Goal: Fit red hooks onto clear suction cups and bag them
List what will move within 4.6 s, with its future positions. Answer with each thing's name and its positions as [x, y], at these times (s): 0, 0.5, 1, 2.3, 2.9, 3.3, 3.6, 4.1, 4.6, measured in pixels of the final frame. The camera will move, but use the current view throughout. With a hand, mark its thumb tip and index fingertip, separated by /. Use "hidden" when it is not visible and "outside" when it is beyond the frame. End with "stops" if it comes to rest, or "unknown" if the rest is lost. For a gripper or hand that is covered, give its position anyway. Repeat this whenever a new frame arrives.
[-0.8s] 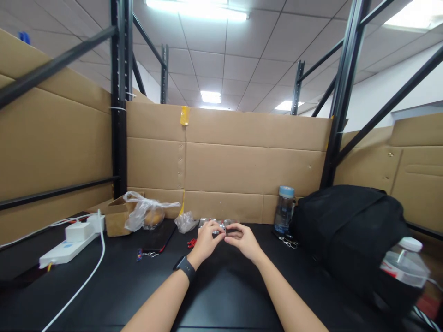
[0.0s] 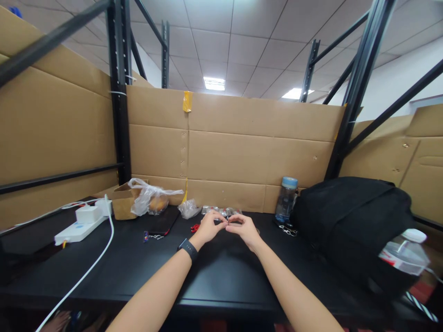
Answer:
clear suction cup: [228, 219] [228, 221] [227, 231] [238, 239] stops
clear suction cup: hidden hidden hidden [252, 231] [252, 229] [238, 216] [230, 217] stops
small red hook: [226, 221] [226, 221] [228, 225] [240, 236] stops
small red hook: hidden hidden hidden hidden hidden [217, 218] [225, 219] stops
left hand: [226, 224]/[226, 224] [224, 222]/[225, 222] [226, 222]/[229, 219] [201, 228]/[203, 231] [203, 230]/[204, 232] [219, 221]/[220, 220] [225, 220]/[226, 221] stops
right hand: [227, 229]/[229, 221] [227, 225]/[227, 224] [230, 226]/[231, 229] [253, 236]/[250, 226] [252, 232]/[250, 225] [238, 224]/[238, 213] [229, 228]/[231, 214] [228, 228]/[231, 223] [229, 224]/[229, 224]

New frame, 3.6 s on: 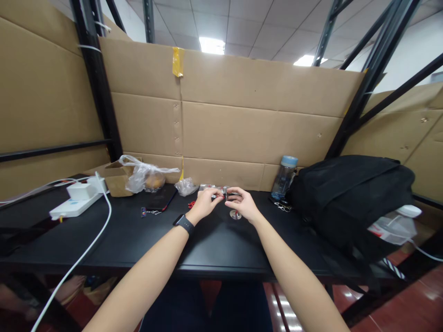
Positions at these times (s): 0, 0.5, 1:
right hand: [226, 205]/[228, 192] [225, 205]/[228, 200] [226, 201]/[227, 201]

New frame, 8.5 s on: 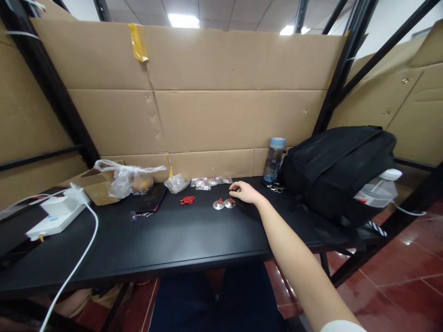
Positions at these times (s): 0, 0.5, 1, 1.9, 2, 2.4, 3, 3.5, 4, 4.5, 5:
clear suction cup: [230, 204] [230, 204] [230, 204] [230, 204] [230, 204] [230, 204] [223, 197] [219, 192] [218, 191] [223, 188] [224, 187]
clear suction cup: [219, 205] [219, 205] [219, 205] [219, 205] [219, 205] [220, 205] [218, 198] [216, 191] [216, 190] [222, 187] [223, 186]
small red hook: [220, 200] [220, 200] [220, 200] [220, 200] [220, 200] [221, 201] [215, 195] [217, 193] [218, 190] [220, 187] [220, 186]
right hand: [231, 194]/[230, 191] [231, 194]/[231, 191] [231, 192]/[231, 189] [236, 194]/[235, 190] [236, 197]/[235, 193] [235, 205]/[228, 197] [224, 197]/[226, 197] [217, 191]/[220, 192] [217, 192]/[216, 184] [221, 191]/[221, 182] [222, 189]/[222, 181]

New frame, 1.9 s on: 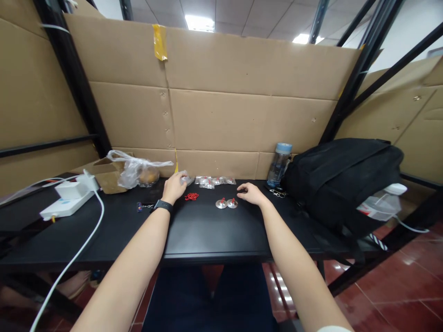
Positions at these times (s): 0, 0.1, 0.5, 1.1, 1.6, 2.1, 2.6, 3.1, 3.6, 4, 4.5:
clear suction cup: [232, 204] [232, 204] [232, 204] [226, 197] [223, 191] [222, 190] [227, 188] [228, 187] [236, 184] [239, 187] [238, 199]
clear suction cup: [221, 205] [221, 205] [223, 204] [221, 197] [219, 190] [220, 190] [226, 187] [227, 186] [234, 184] [237, 187] [236, 199]
small red hook: [233, 200] [233, 200] [233, 200] [228, 194] hidden hidden hidden hidden hidden [242, 187] [240, 197]
small red hook: [223, 200] [223, 200] [224, 201] [218, 195] [220, 192] [222, 190] [224, 187] [224, 186] hidden hidden hidden
small clear plastic bag: hidden hidden hidden hidden hidden hidden [183, 179] [182, 178] [227, 190] [228, 198] [225, 197]
left hand: [185, 182]/[188, 176] [193, 182]/[196, 178] [222, 201]/[230, 200] [218, 195]/[218, 197] [218, 189]/[219, 191] [219, 193]/[221, 193] [183, 180]/[180, 182] [178, 177]/[178, 179] [218, 193]/[220, 194] [226, 213]/[231, 209] [223, 215]/[232, 209]
right hand: [239, 196]/[238, 191] [238, 198]/[237, 194] [238, 206]/[231, 197] [227, 196]/[229, 197] [221, 191]/[224, 192] [221, 191]/[220, 184] [225, 190]/[225, 182] [226, 189]/[227, 181] [233, 183]/[236, 175] [235, 193]/[236, 185] [236, 211]/[237, 202]

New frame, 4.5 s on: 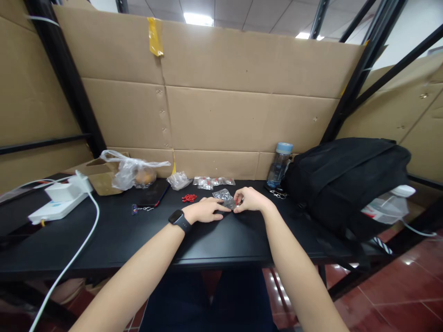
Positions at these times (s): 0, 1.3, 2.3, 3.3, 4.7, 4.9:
clear suction cup: [236, 200] [227, 202] hidden hidden hidden hidden
left hand: [222, 217]/[232, 211] [220, 217]/[232, 214] [219, 201]/[220, 200] [216, 205]/[219, 201] [214, 200]/[218, 192] [215, 200]/[218, 192]
right hand: [236, 213]/[236, 204] [230, 208]/[229, 199] [231, 202]/[230, 199] [229, 202]/[224, 200] [233, 198]/[229, 192] [230, 197]/[228, 192]

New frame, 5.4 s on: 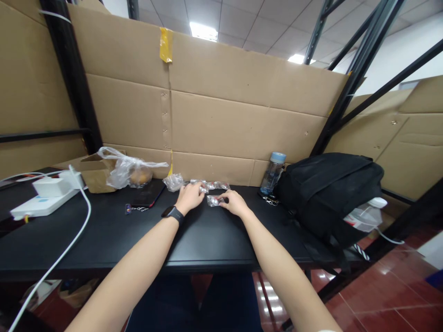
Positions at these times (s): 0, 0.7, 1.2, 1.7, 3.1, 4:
small clear plastic bag: [215, 200] [219, 192] [219, 192] [219, 192] hidden hidden
clear suction cup: hidden hidden [238, 201] [238, 201] [214, 192] [219, 196]
left hand: [202, 193]/[204, 188] [188, 200]/[188, 200] [197, 197]/[197, 199] [210, 196]/[212, 196] [211, 193]/[211, 194] [217, 204]/[218, 197]
right hand: [220, 205]/[218, 200] [221, 201]/[216, 195] [240, 207]/[238, 198] [240, 206]/[239, 196] [216, 195]/[217, 196] [218, 199]/[218, 200]

